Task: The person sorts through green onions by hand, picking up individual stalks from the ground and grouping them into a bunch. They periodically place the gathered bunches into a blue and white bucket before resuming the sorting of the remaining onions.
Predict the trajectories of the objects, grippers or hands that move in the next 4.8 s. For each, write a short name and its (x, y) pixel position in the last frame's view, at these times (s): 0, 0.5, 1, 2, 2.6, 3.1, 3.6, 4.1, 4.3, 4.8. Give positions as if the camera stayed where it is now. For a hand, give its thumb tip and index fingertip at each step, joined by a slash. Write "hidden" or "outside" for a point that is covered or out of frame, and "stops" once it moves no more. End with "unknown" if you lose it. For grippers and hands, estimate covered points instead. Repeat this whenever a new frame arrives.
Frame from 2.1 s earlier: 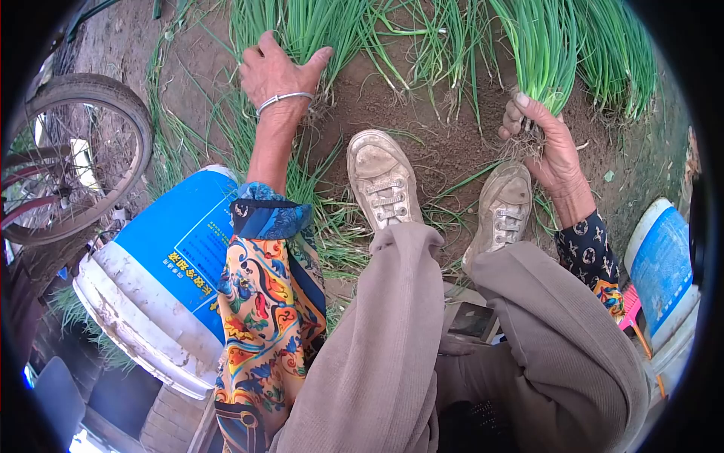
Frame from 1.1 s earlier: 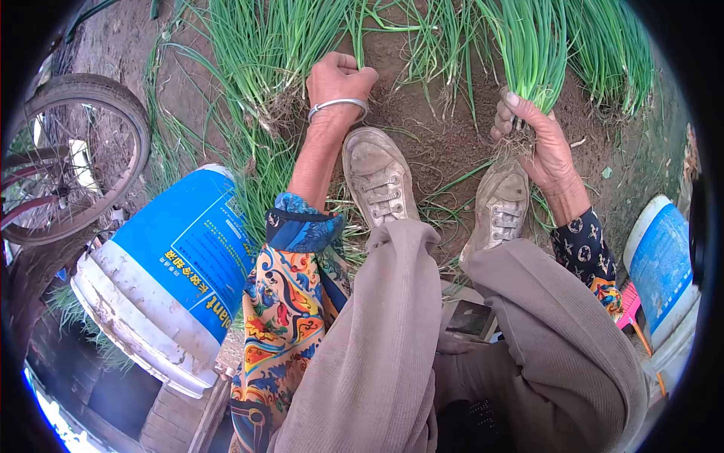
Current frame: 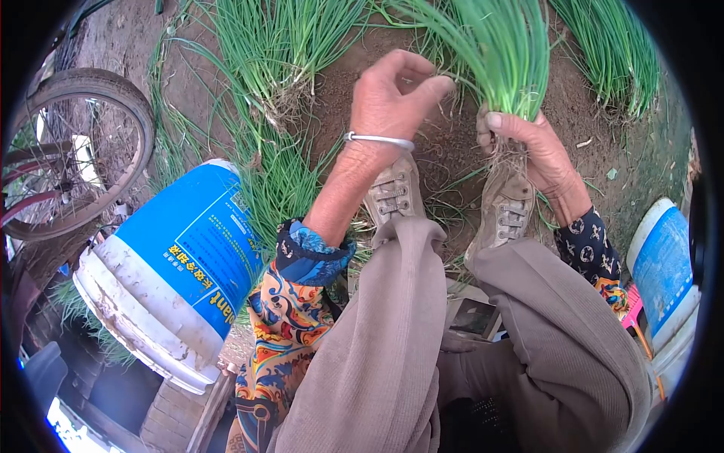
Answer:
left hand: (442, 83)/(428, 75) (325, 71)/(316, 71) (398, 94)/(388, 90) (371, 90)/(362, 89) (373, 81)/(367, 80) (384, 93)/(371, 91) (360, 78)/(350, 75) (474, 115)/(462, 123) (490, 151)/(470, 147) (361, 91)/(351, 90)
right hand: (492, 119)/(481, 107) (494, 109)/(485, 101) (490, 109)/(485, 105) (485, 112)/(484, 97) (483, 111)/(480, 99) (485, 114)/(480, 102) (485, 110)/(479, 100) (481, 107)/(473, 100) (482, 121)/(464, 106) (489, 112)/(482, 102)

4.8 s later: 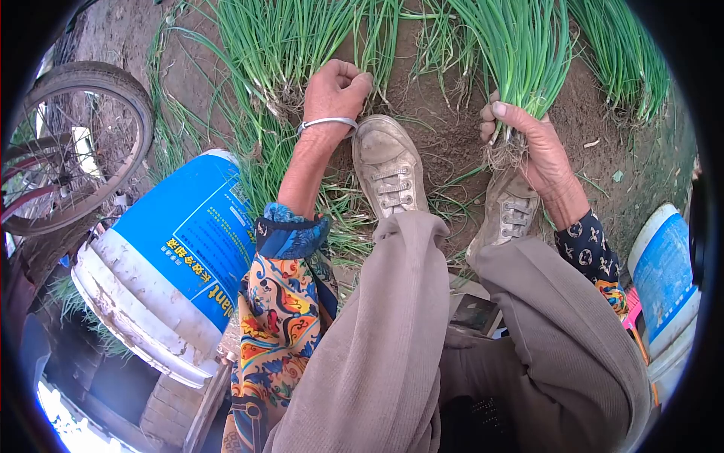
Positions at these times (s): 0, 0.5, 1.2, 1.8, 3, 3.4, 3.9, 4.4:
large bunch of green onions: (526, 68) (526, 67) (524, 69) (522, 69) (515, 69) (492, 70) (510, 70) (519, 71)
left hand: (365, 81)/(355, 80) (385, 90)/(372, 87) (327, 64)/(318, 62) (436, 95)/(410, 59) (398, 84)/(393, 73) (452, 108)/(451, 108) (402, 66)/(401, 70) (421, 92)/(399, 96)
right hand: (498, 108)/(490, 97) (498, 106)/(488, 96) (497, 107)/(489, 97) (491, 109)/(486, 99) (483, 116)/(481, 108) (467, 120)/(462, 101) (488, 119)/(483, 98) (492, 121)/(488, 109)

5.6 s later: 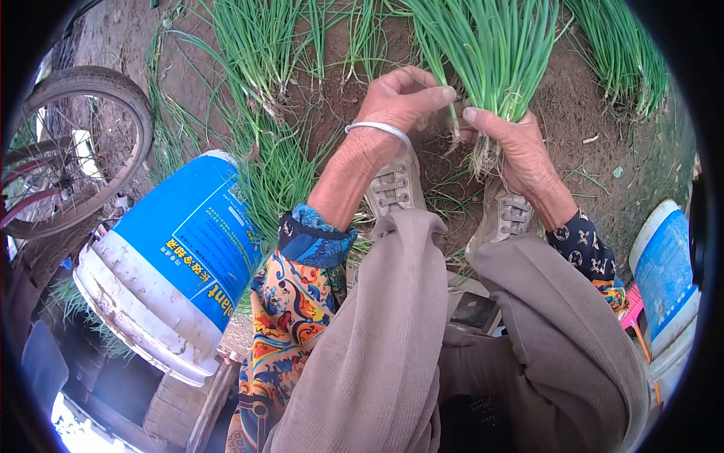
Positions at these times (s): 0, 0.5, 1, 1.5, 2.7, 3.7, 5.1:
large bunch of green onions: (498, 68) (524, 77) hidden hidden hidden (126, 314) hidden
left hand: (449, 90)/(436, 87) (501, 157)/(497, 121) unknown
right hand: (471, 111)/(465, 101) (498, 166)/(490, 125) unknown

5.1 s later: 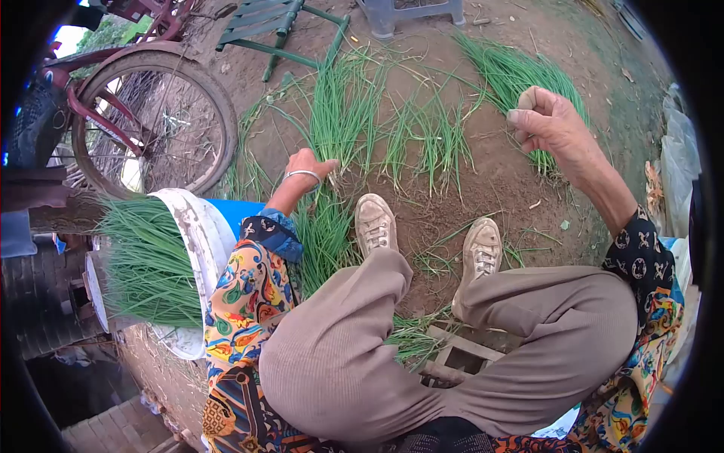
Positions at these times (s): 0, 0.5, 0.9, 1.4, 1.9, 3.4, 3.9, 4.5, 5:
pile of green onions with roots: (339, 116) (341, 108) (331, 106) (353, 105) (350, 95) (386, 98) stops
small pile of thin green onions: (439, 138) (439, 138) (426, 127) (456, 109) (414, 106) stops
left hand: (337, 164)/(310, 166) (347, 166)/(308, 137) (337, 155)/(318, 147) (367, 143)/(360, 140) (362, 189)/(361, 189) (394, 162)/(388, 165) (392, 156)/(390, 161) (369, 141)/(384, 141) (377, 153)/(383, 148)
right hand: (512, 114)/(519, 120) (419, 165)/(414, 157) (384, 174)/(369, 167) (452, 154)/(446, 143) (368, 141)/(357, 133) (435, 113)/(443, 116) (434, 125)/(441, 124) (431, 118)/(437, 116) (423, 119)/(429, 119)

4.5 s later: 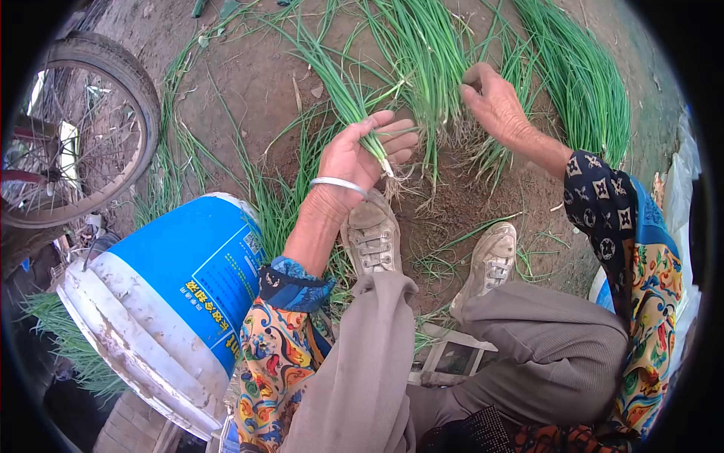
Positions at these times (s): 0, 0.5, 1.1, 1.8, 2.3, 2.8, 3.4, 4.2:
small bunch of green onions: (351, 108) (347, 111) (256, 108) (296, 122) (286, 121) (244, 108) (378, 111) (361, 131)
left hand: (370, 118)/(392, 114) (382, 138)/(388, 124) (287, 131)/(286, 122) (323, 146)/(327, 145) (308, 167)/(324, 163) (258, 126)/(283, 115) (402, 150)/(393, 149) (373, 152)/(391, 148)
right hand: (468, 86)/(472, 82) (457, 86)/(461, 85) (427, 141)/(434, 144) (355, 164)/(358, 150) (345, 91)/(344, 82) (416, 127)/(424, 126) (436, 181)/(444, 184) (404, 173)/(408, 171)

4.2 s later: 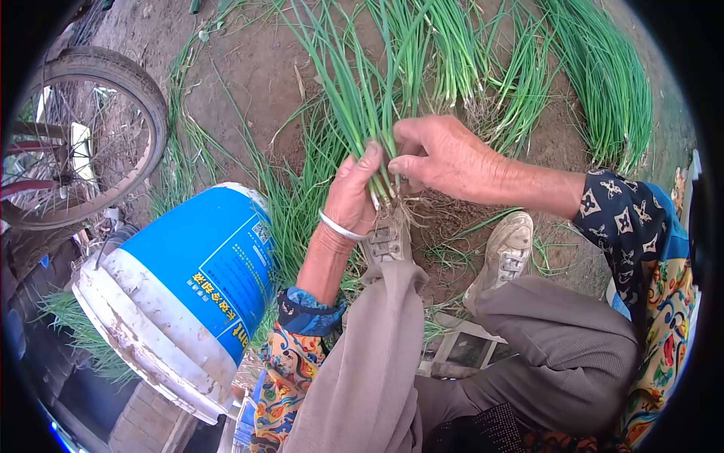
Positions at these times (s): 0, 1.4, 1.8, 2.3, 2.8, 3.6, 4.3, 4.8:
small bunch of green onions: (360, 119) (344, 59) (355, 64) (310, 74) (320, 76) (261, 87) (342, 88) (356, 86)
left hand: (374, 140)/(394, 135) (370, 80)/(365, 79) (383, 96)/(372, 94) (343, 80)/(333, 84) (342, 85)/(351, 90) (286, 85)/(304, 85) (377, 97)/(378, 97) (383, 109)/(391, 112)
right hand: (407, 162)/(411, 160) (444, 99)/(445, 96) (427, 90)/(433, 86) (436, 78)/(442, 78) (411, 86)/(426, 82) (437, 78)/(454, 77) (434, 85)/(446, 89) (437, 109)/(442, 108)

